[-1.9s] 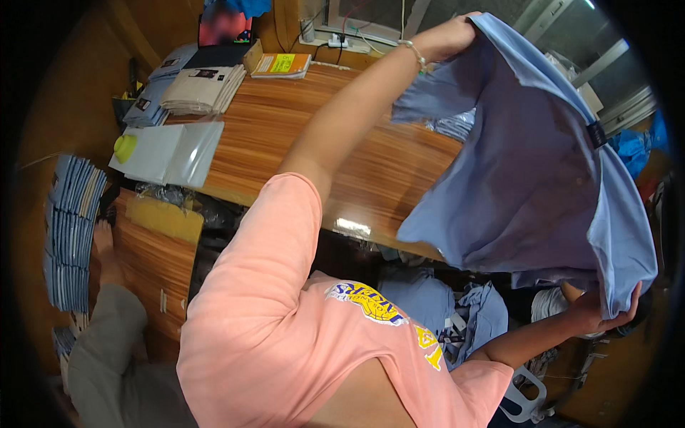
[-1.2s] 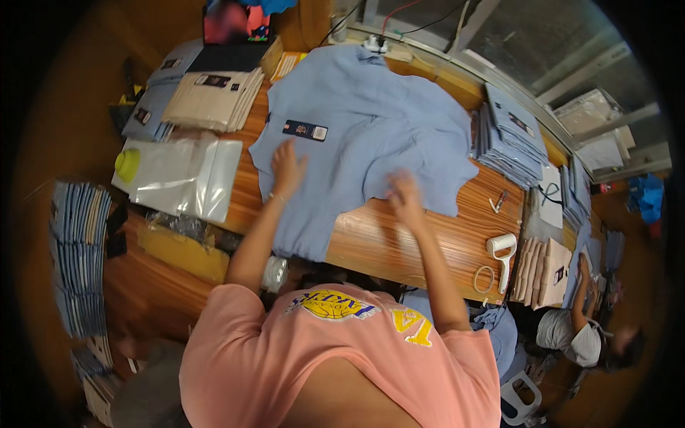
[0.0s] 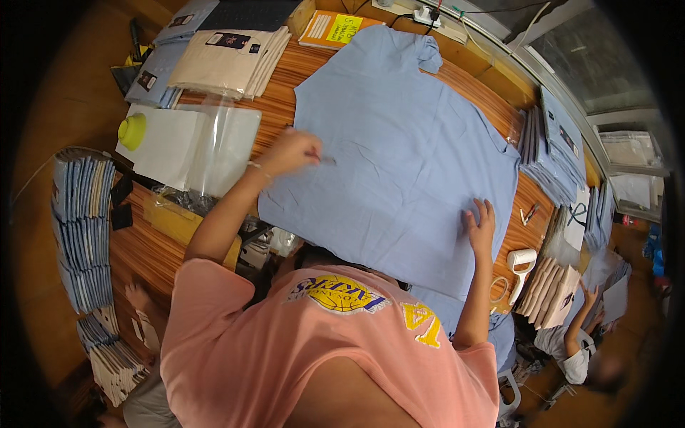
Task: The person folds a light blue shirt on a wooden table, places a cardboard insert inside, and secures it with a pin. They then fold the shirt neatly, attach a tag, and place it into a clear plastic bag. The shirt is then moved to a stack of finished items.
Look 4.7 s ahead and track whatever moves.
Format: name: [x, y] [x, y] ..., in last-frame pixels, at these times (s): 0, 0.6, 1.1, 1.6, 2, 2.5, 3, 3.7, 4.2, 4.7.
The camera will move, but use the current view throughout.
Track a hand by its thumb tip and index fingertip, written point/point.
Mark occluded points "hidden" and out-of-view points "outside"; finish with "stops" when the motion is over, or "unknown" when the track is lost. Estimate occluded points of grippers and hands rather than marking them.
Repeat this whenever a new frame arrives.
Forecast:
beige cardboard insert: hidden hidden hidden hidden [208, 74] [367, 116] [379, 141] [337, 153] stops
navy and white hang tag: [323, 159] [273, 103] [273, 103] [273, 103] [272, 103] [271, 102] [270, 102] [274, 111] stops
left hand: [308, 170]/[313, 155] [327, 90]/[332, 74] [280, 138]/[280, 119] [183, 170]/[177, 163] [139, 112]/[152, 98] [288, 100]/[298, 93] [277, 126]/[283, 117] [278, 140]/[269, 120] [321, 187]/[318, 158] [318, 188]/[317, 165]
right hand: [469, 213]/[477, 201] [491, 142]/[502, 133] [487, 224]/[506, 212] [472, 214]/[482, 200] [392, 150]/[390, 125] [466, 146]/[499, 72] [431, 169]/[430, 162] [386, 162]/[387, 165] [383, 161]/[384, 163] [381, 161]/[388, 153]

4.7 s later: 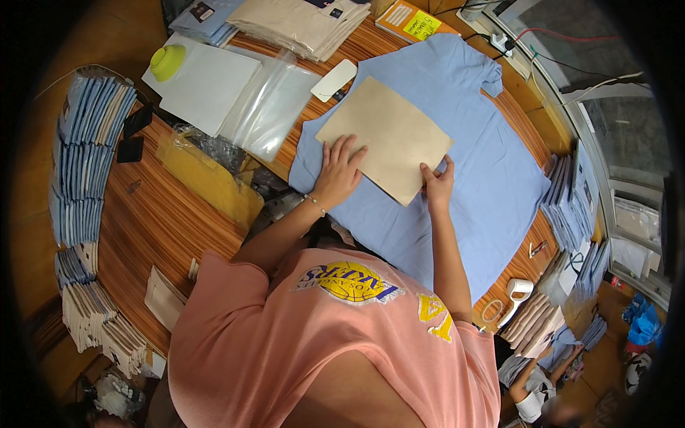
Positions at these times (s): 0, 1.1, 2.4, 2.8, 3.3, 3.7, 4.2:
small thread snips: [538, 248] [538, 248] [537, 251] [564, 224] [329, 128] [319, 123] [315, 120]
left hand: [358, 170]/[364, 148] [354, 166]/[362, 137] [357, 171]/[359, 146] [307, 122]/[309, 117] stops
right hand: [425, 162]/[432, 156] [486, 192]/[496, 182] [541, 242]/[539, 246] [559, 220]/[566, 219] [335, 142]/[343, 131] [323, 135]/[333, 122] [321, 132]/[330, 119]

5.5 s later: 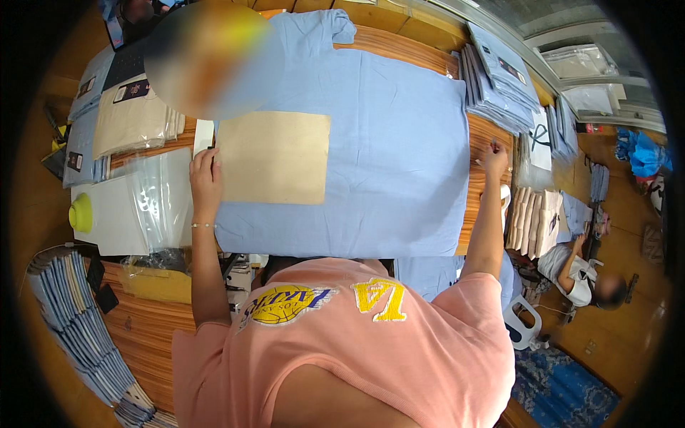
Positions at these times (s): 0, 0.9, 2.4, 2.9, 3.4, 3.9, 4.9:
light blue shirt: [342, 155] [342, 155] [342, 155] [342, 155] [341, 167] [354, 164] [354, 139]
beige cardboard insert: [273, 157] [279, 150] [269, 159] [232, 140] stops
left hand: [220, 160]/[219, 147] [254, 175]/[241, 150] [267, 201]/[256, 180] [270, 248]/[275, 245] [261, 234]/[273, 227] [238, 185]/[231, 166] [315, 142]/[324, 131]
right hand: [492, 147]/[498, 147] [324, 149]/[329, 136] [331, 155]/[336, 126] [435, 268]/[439, 251] [440, 259]/[441, 256] [483, 211]/[481, 204] [461, 176]/[466, 167]

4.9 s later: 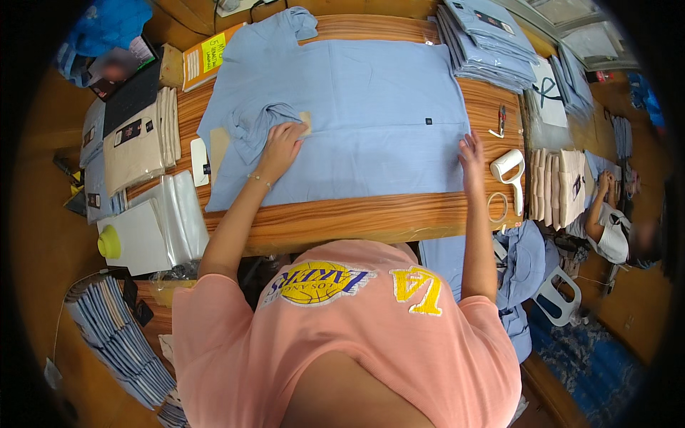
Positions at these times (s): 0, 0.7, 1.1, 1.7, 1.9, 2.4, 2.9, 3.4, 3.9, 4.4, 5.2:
light blue shirt: [337, 128] [326, 133] [334, 135] [319, 137] [314, 140] [334, 137] [326, 137] stops
navy and white hang tag: [199, 162] [199, 162] [199, 162] [199, 162] [199, 162] [199, 162] [199, 162] [199, 162] [199, 162] [195, 174] [199, 177]
left hand: [301, 140]/[306, 127] [296, 148]/[294, 136] [241, 160]/[237, 154] [259, 163]/[244, 153] [257, 164]/[244, 158] [255, 198]/[264, 190] [204, 222]/[202, 219] [223, 198]/[222, 200] [226, 203]/[224, 204] [220, 181]/[218, 185] [243, 180]/[238, 176]
right hand: [462, 143]/[468, 133] [389, 151]/[393, 129] [256, 163]/[258, 150] [301, 42]/[301, 37] [302, 59]/[301, 54] [424, 186]/[415, 182] [348, 169]/[335, 164] [245, 191]/[230, 181] [246, 192]/[229, 183] unknown

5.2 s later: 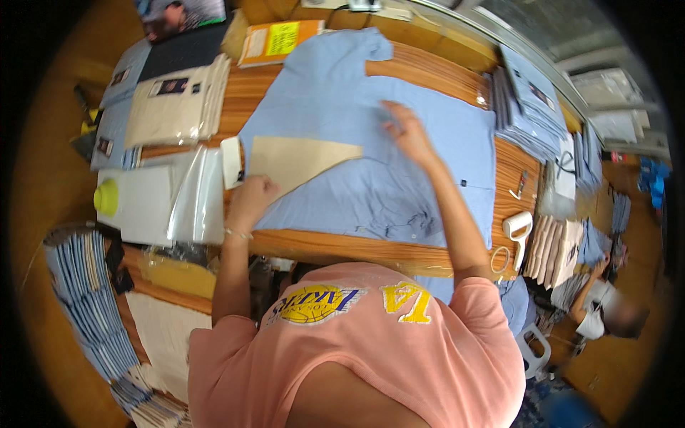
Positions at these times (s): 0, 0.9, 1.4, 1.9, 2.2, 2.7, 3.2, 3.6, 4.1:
light blue shirt: [369, 160] [382, 190] [376, 189] [378, 190] [378, 190] [380, 192] [378, 193] stops
left hand: [275, 178]/[270, 173] [278, 158]/[264, 146] [343, 211]/[347, 201] [340, 227]/[344, 221] [362, 214]/[364, 205] [361, 220]/[364, 208] [360, 220]/[362, 210] [360, 220]/[363, 209] [358, 227]/[356, 218]
right hand: [390, 126]/[384, 104] [507, 214]/[508, 205] [494, 239]/[491, 232] [486, 244]/[482, 237] [495, 191]/[501, 183] [427, 236]/[425, 227] [430, 226]/[430, 226] [440, 231]/[432, 224] [487, 244]/[479, 233]

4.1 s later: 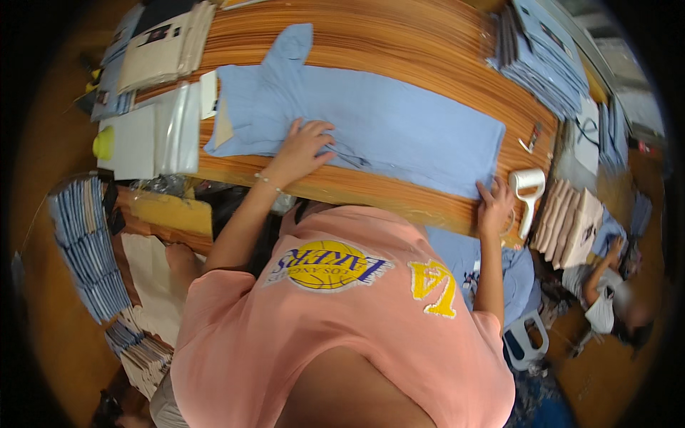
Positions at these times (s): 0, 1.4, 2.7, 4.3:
light blue shirt: [359, 121] [326, 117] [363, 124] [391, 130]
left hand: [332, 155]/[330, 145] [281, 92]/[278, 100] [408, 156]/[418, 127] [433, 114]/[430, 113]
right hand: [489, 197]/[480, 182] [418, 130]/[427, 122] [475, 159]/[490, 156] [530, 132]/[539, 131]

